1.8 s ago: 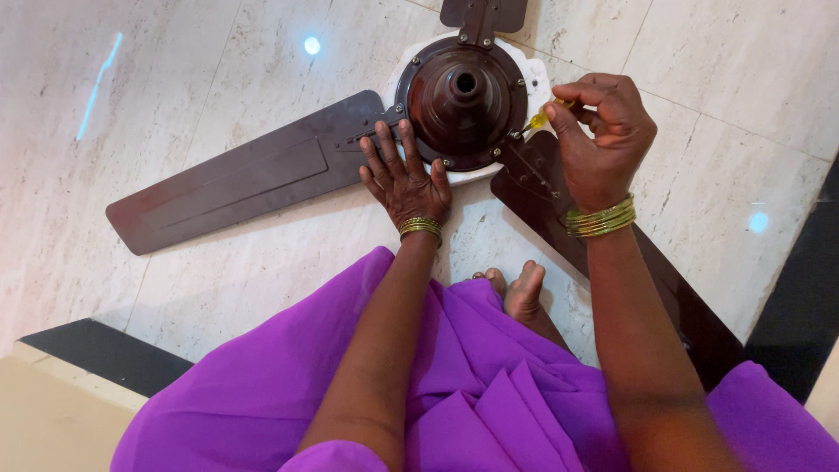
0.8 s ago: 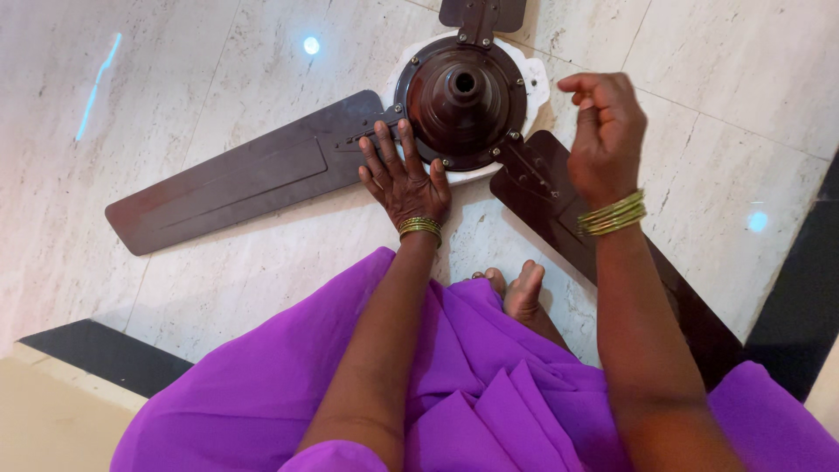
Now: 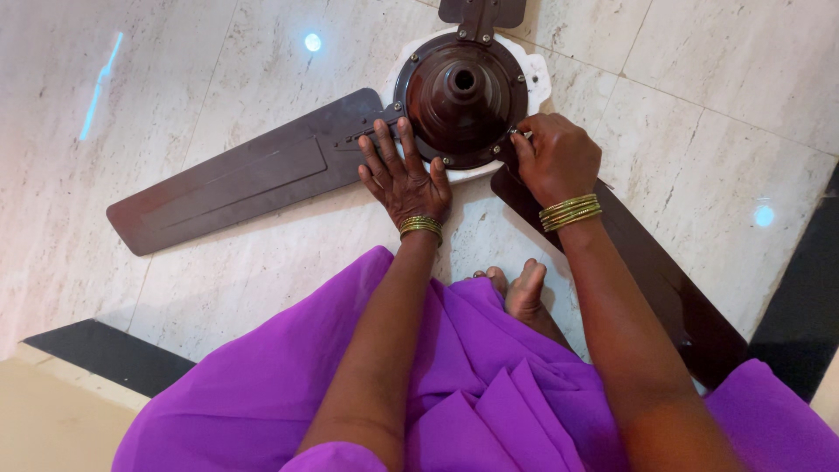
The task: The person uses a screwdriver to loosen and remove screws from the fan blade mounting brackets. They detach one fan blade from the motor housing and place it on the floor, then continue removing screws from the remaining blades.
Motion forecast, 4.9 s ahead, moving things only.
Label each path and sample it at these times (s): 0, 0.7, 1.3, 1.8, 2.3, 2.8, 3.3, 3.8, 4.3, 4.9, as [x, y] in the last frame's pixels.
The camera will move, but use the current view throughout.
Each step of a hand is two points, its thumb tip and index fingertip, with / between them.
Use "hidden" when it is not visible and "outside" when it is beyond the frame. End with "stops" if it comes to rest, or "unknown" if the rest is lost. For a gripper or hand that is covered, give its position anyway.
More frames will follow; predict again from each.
yellow-handled screwdriver: hidden hidden hidden hidden [624, 133] [605, 121] [530, 125] [517, 133] stops
small metal screw: [514, 132] [588, 126] [581, 143] [581, 144] [579, 141] [579, 141] hidden hidden hidden hidden
right hand: [513, 136]/[523, 130] [591, 126]/[596, 127] [583, 142]/[587, 143] [583, 144]/[588, 144] [607, 124]/[612, 122] [601, 107]/[597, 64] [533, 119]/[537, 94] [521, 128]/[522, 105] [518, 130]/[517, 108] [523, 132]/[514, 111]

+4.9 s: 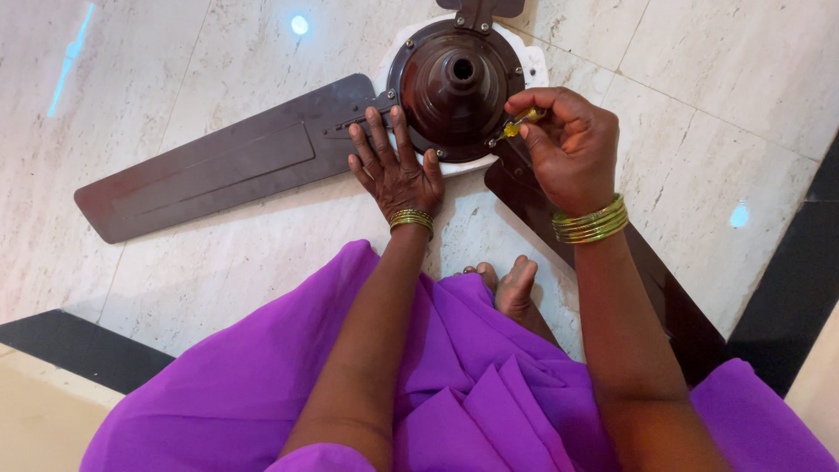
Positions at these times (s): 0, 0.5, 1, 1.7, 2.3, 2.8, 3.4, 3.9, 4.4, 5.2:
right hand: [523, 125]/[516, 102] [511, 132]/[503, 104] [491, 133]/[514, 121] [507, 133]/[509, 111] [498, 120]/[520, 105] [513, 120]/[520, 105] [514, 118]/[520, 100] [515, 116]/[523, 101] [518, 116]/[524, 97] [521, 115]/[528, 98]

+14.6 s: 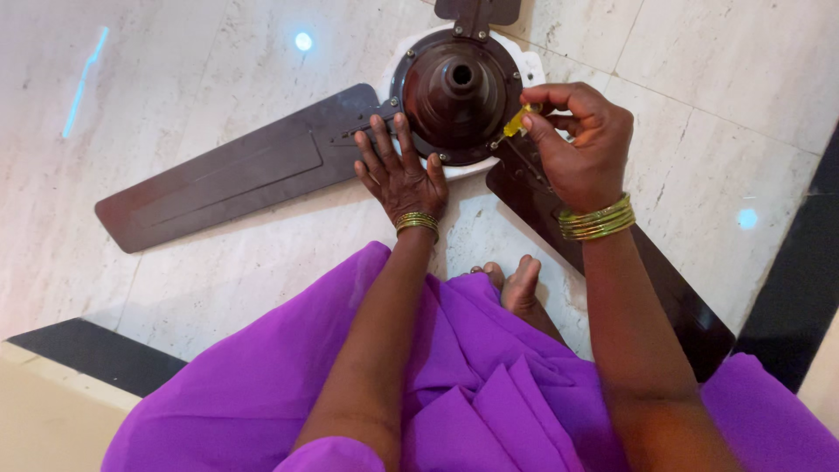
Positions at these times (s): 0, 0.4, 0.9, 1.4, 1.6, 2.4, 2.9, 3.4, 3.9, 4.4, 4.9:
yellow-handled screwdriver: [515, 123] [514, 122] [524, 120] [526, 128] [526, 123] [558, 181] [571, 181] [567, 183] [569, 180] hidden hidden
small metal screw: [494, 146] [498, 141] [497, 147] [498, 152] [498, 149] [487, 140] [492, 139] [492, 138] [497, 134] [587, 127] [580, 133]
right hand: [525, 114]/[527, 94] [518, 110]/[522, 93] [532, 110]/[532, 85] [537, 117]/[542, 88] [537, 115]/[540, 87] [477, 139]/[494, 127] [484, 143]/[504, 134] [486, 139]/[500, 137] [495, 136]/[500, 130] [593, 127]/[592, 120] [585, 145]/[586, 137]

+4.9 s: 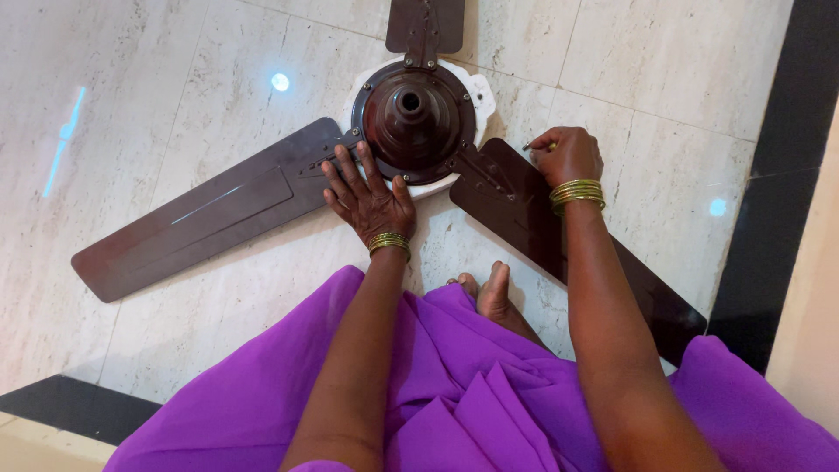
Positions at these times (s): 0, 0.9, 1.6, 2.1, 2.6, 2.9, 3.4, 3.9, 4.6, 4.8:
yellow-handled screwdriver: hidden [568, 213] [573, 221] [558, 224] [608, 212] [641, 242] [681, 233] [751, 217] [732, 213] [665, 209]
dark brown fan blade: [579, 246] [585, 250] [579, 259] [536, 235] [605, 191] [651, 200] [675, 179] [715, 145] stops
right hand: [536, 155]/[535, 148] [470, 245]/[487, 135] [486, 247]/[476, 147] [465, 303]/[402, 212] [549, 250]/[482, 258] [603, 262]/[537, 277] [652, 247]/[576, 256] [702, 234]/[649, 217] [663, 229]/[655, 221] [587, 208]/[583, 200]

